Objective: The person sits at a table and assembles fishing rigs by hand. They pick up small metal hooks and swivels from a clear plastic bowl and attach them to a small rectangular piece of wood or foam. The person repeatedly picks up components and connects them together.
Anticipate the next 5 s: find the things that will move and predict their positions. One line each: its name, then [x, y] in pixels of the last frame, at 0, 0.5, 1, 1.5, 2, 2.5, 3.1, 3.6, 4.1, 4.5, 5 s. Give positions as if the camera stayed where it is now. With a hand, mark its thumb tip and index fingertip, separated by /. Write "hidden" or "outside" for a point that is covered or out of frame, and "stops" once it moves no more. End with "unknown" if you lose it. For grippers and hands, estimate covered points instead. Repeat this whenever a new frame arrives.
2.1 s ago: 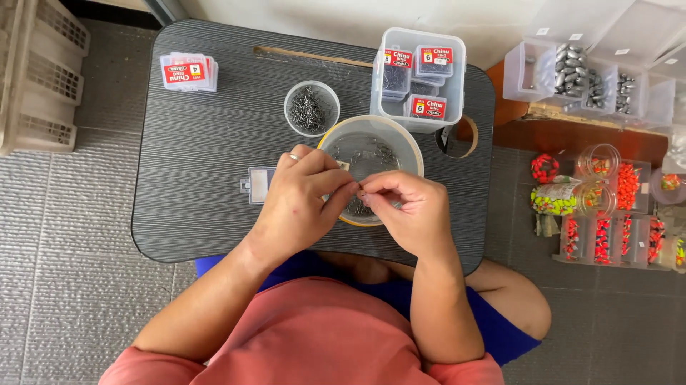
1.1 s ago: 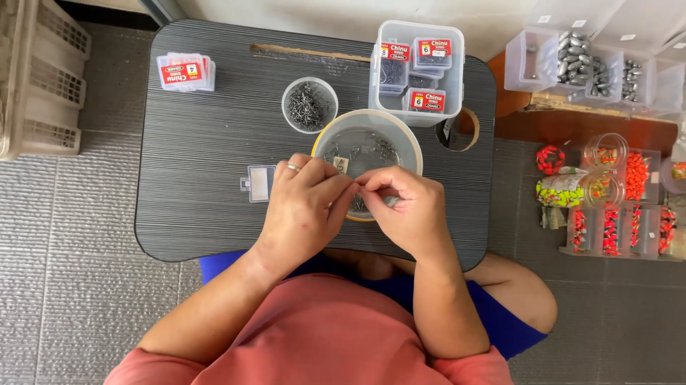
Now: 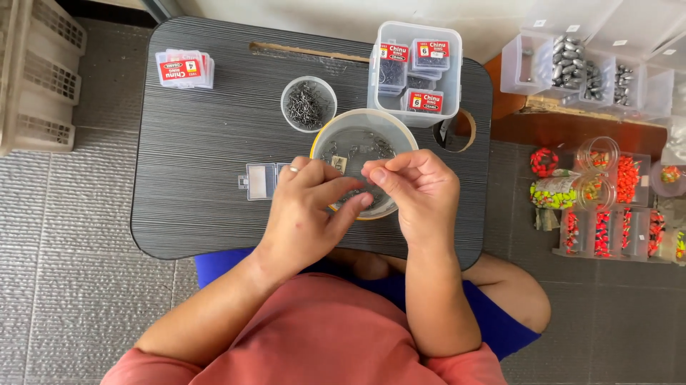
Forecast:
small bunch of metal fishing hooks: [367, 178] [366, 163] [353, 169] hidden hidden hidden hidden hidden hidden hidden hidden
small bunch of metal fishing hooks: hidden hidden hidden hidden [340, 164] [353, 173] [358, 167] [355, 168] [359, 169] [357, 169] [350, 185]
left hand: [368, 194]/[359, 189] [374, 179]/[368, 176] [356, 170]/[353, 171] [286, 183]/[280, 176] [321, 175]/[318, 172] [354, 176]/[348, 174] [344, 165]/[340, 168] [348, 168]/[344, 169] [333, 167]/[331, 166] [285, 178]/[280, 181] [346, 185]/[344, 182]
right hand: [375, 170]/[389, 165] [375, 164]/[387, 161] [389, 153]/[397, 140] [338, 173]/[337, 161] [349, 165]/[343, 166] [355, 178]/[354, 171] [364, 170]/[363, 166] [365, 163]/[361, 166] [364, 171]/[363, 169] [361, 172]/[357, 168] [353, 182]/[347, 181]

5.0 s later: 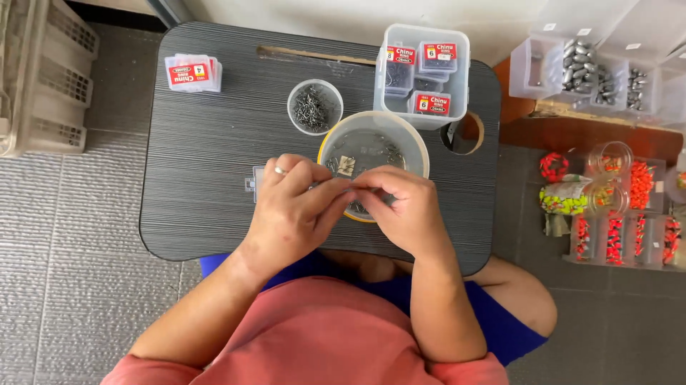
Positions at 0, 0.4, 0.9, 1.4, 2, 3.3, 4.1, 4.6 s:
left hand: [349, 190]/[347, 187] [342, 179]/[340, 179] [300, 175]/[295, 176] [311, 174]/[311, 174] [363, 171]/[359, 174] [293, 176]/[287, 173] [357, 187]/[358, 189] [297, 182]/[296, 183]
right hand: [357, 186]/[351, 185] [353, 185]/[348, 181] [359, 162]/[355, 156] [352, 167]/[360, 174] [370, 178]/[363, 175] [370, 177]/[365, 176] [376, 181]/[377, 162] [371, 184]/[373, 164]

